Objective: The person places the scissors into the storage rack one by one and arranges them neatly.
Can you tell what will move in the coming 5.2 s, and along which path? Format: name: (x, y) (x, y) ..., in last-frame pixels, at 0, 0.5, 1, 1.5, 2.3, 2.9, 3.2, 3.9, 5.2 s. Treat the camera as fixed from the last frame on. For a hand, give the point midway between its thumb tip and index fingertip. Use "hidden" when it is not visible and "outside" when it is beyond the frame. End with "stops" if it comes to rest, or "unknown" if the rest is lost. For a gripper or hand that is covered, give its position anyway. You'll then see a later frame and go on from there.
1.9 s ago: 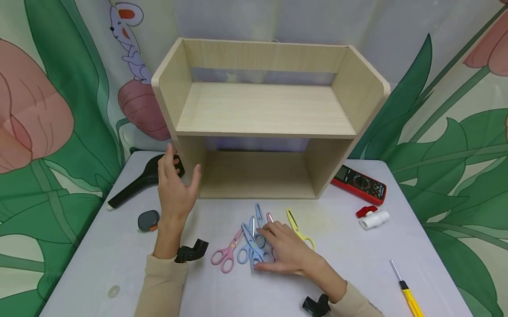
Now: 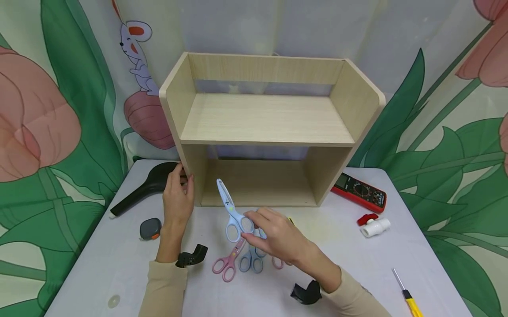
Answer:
blue scissors: (233, 214) (220, 136) (201, 123) (195, 125) stops
blue scissors: (263, 235) (263, 235) (263, 235) (263, 235) (263, 235) (262, 237) (262, 237) (260, 235) (250, 192)
right hand: (245, 229) (230, 153) (207, 135) (205, 133) (257, 212) (264, 249) (265, 249) (264, 249) (260, 208)

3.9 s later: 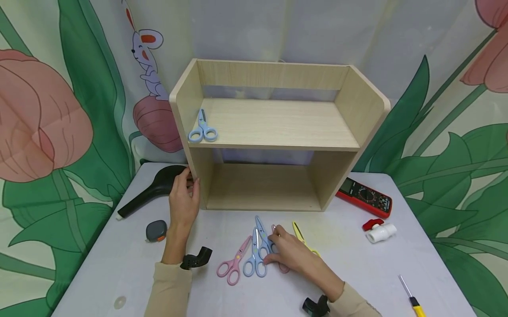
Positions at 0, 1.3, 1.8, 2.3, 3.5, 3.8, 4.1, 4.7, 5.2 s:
blue scissors: (264, 239) (256, 195) (238, 127) (233, 128) stops
pink scissors: (284, 253) (284, 253) (284, 253) (284, 253) (284, 253) (284, 253) (276, 234) (269, 159) (261, 128)
right hand: (269, 252) (265, 210) (248, 140) (240, 135) (284, 257) (288, 264) (280, 248) (272, 175) (261, 139)

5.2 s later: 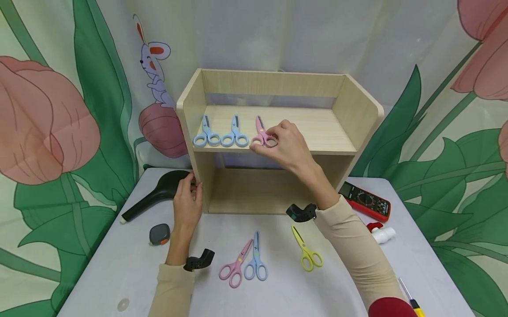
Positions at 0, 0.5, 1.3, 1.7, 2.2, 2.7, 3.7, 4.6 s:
blue scissors: (256, 259) (256, 259) (256, 259) (256, 254) (258, 247) (257, 245) (282, 149) (285, 134)
right hand: (262, 143) (263, 141) (259, 245) (259, 267) (261, 262) (260, 260) (283, 165) (287, 140)

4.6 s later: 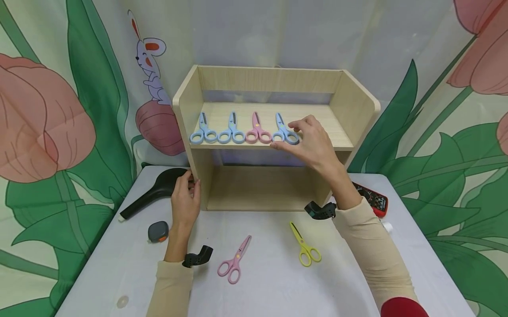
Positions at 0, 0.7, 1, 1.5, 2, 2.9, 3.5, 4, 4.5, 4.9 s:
pink scissors: (235, 261) (235, 261) (235, 261) (239, 245) (238, 243) (252, 202) (307, 133) stops
right hand: (284, 136) (249, 215) (235, 250) (243, 251) (238, 255) (255, 219) (308, 144) (310, 138) (316, 137) (318, 174)

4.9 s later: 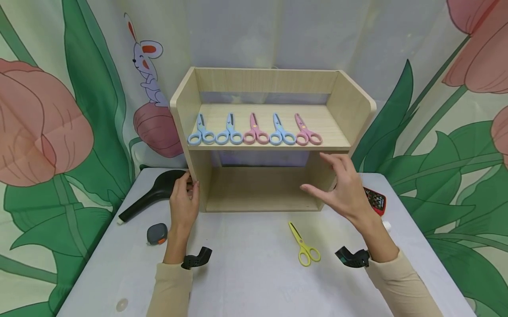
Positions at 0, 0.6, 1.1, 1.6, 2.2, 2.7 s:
yellow scissors: (303, 246) (303, 246) (302, 243) (296, 231) (339, 152) (335, 139)
right hand: (315, 173) (306, 231) (304, 254) (298, 244) (338, 165) (337, 146)

